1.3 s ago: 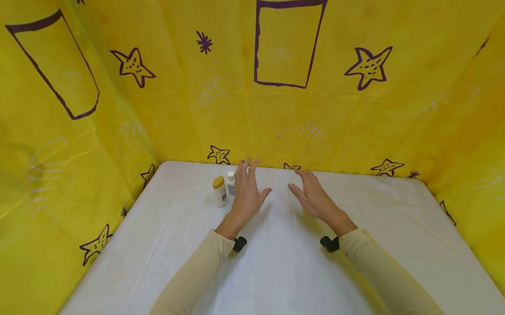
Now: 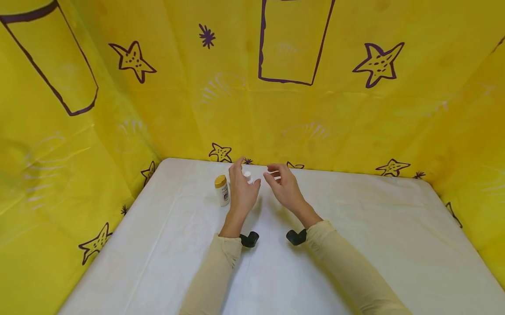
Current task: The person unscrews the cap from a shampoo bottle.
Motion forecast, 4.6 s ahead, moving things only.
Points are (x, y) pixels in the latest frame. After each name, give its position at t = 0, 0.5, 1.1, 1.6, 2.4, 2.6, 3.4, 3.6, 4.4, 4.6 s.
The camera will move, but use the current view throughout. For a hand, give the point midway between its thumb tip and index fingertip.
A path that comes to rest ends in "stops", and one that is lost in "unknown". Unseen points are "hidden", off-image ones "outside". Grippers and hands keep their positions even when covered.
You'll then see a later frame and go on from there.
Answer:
small white bottle: (248, 182) (249, 180) (254, 183) (259, 183) (274, 188) (279, 188) (287, 194) (288, 194) stops
white screw cap: (247, 174) (247, 174) (257, 177) (262, 176) (284, 178) (289, 180) (298, 190) (300, 190) (303, 190) (303, 187)
left hand: (249, 169) (248, 173) (250, 175) (258, 180) (277, 190) (282, 190) (290, 196) (292, 197) (296, 199) (296, 198)
right hand: (263, 170) (252, 172) (253, 179) (259, 178) (280, 178) (285, 180) (297, 189) (299, 190) (299, 188) (300, 185)

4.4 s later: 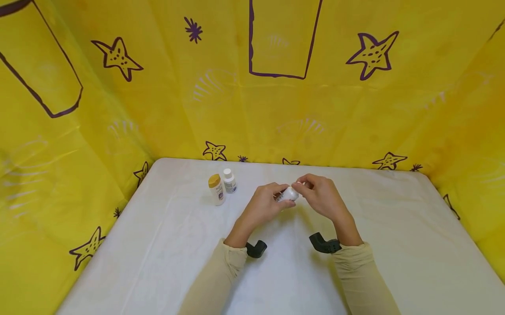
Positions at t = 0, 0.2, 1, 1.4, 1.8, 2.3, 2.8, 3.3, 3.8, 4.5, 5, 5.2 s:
right hand: (294, 186) (295, 183) (298, 194) (298, 195) (298, 198) (292, 196) (289, 188) (294, 185) (293, 189) (291, 185) (290, 190) (290, 192)

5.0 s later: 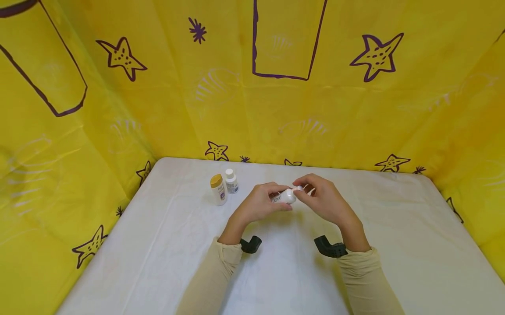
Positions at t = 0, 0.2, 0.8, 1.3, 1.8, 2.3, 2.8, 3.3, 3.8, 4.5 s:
small white bottle: (284, 197) (284, 197) (286, 199) (285, 200) (285, 200) (284, 201) (287, 202) (284, 200) (287, 194) (311, 177)
white screw cap: (298, 190) (298, 191) (300, 196) (299, 193) (299, 193) (299, 195) (301, 196) (302, 192) (310, 187) (333, 181)
left hand: (290, 201) (289, 200) (292, 203) (291, 203) (290, 205) (290, 206) (292, 207) (289, 205) (290, 196) (314, 178)
right hand: (292, 191) (292, 193) (294, 192) (293, 193) (294, 194) (292, 193) (295, 198) (298, 194) (307, 188) (330, 181)

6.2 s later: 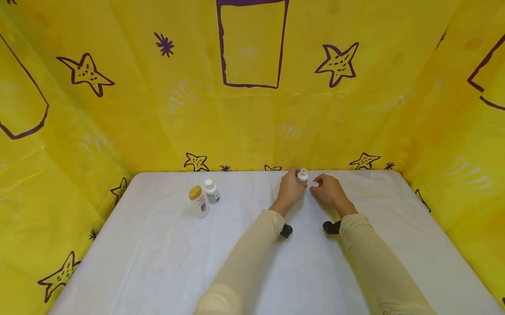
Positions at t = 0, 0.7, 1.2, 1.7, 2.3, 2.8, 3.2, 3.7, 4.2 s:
left hand: (301, 178) (303, 180) (297, 181) (289, 177) (268, 175) (241, 168) (228, 168) (219, 175) (212, 179)
right hand: (312, 186) (313, 186) (315, 185) (316, 183) (301, 177) (279, 179) (261, 181) (249, 186) (237, 183)

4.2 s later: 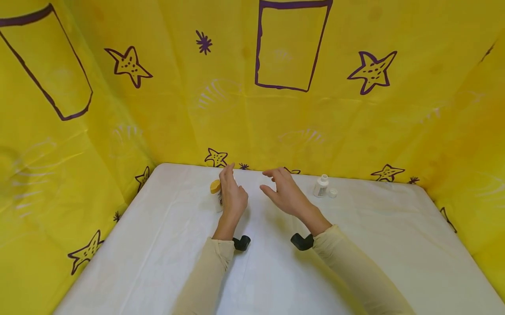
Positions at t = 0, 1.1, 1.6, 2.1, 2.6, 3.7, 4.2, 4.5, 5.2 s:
small white bottle with blue-gray label: hidden (237, 185) (242, 183) (255, 184) (266, 189) (278, 208) (278, 210) (278, 210) (272, 209)
white screw cap: hidden (238, 180) (245, 178) (260, 176) (275, 179) (289, 209) (288, 209) (289, 207) (282, 204)
left hand: (234, 175) (232, 175) (239, 177) (257, 183) (271, 191) (282, 213) (282, 217) (281, 218) (276, 215)
right hand: (259, 182) (233, 183) (240, 181) (257, 177) (272, 181) (288, 207) (287, 210) (287, 211) (276, 208)

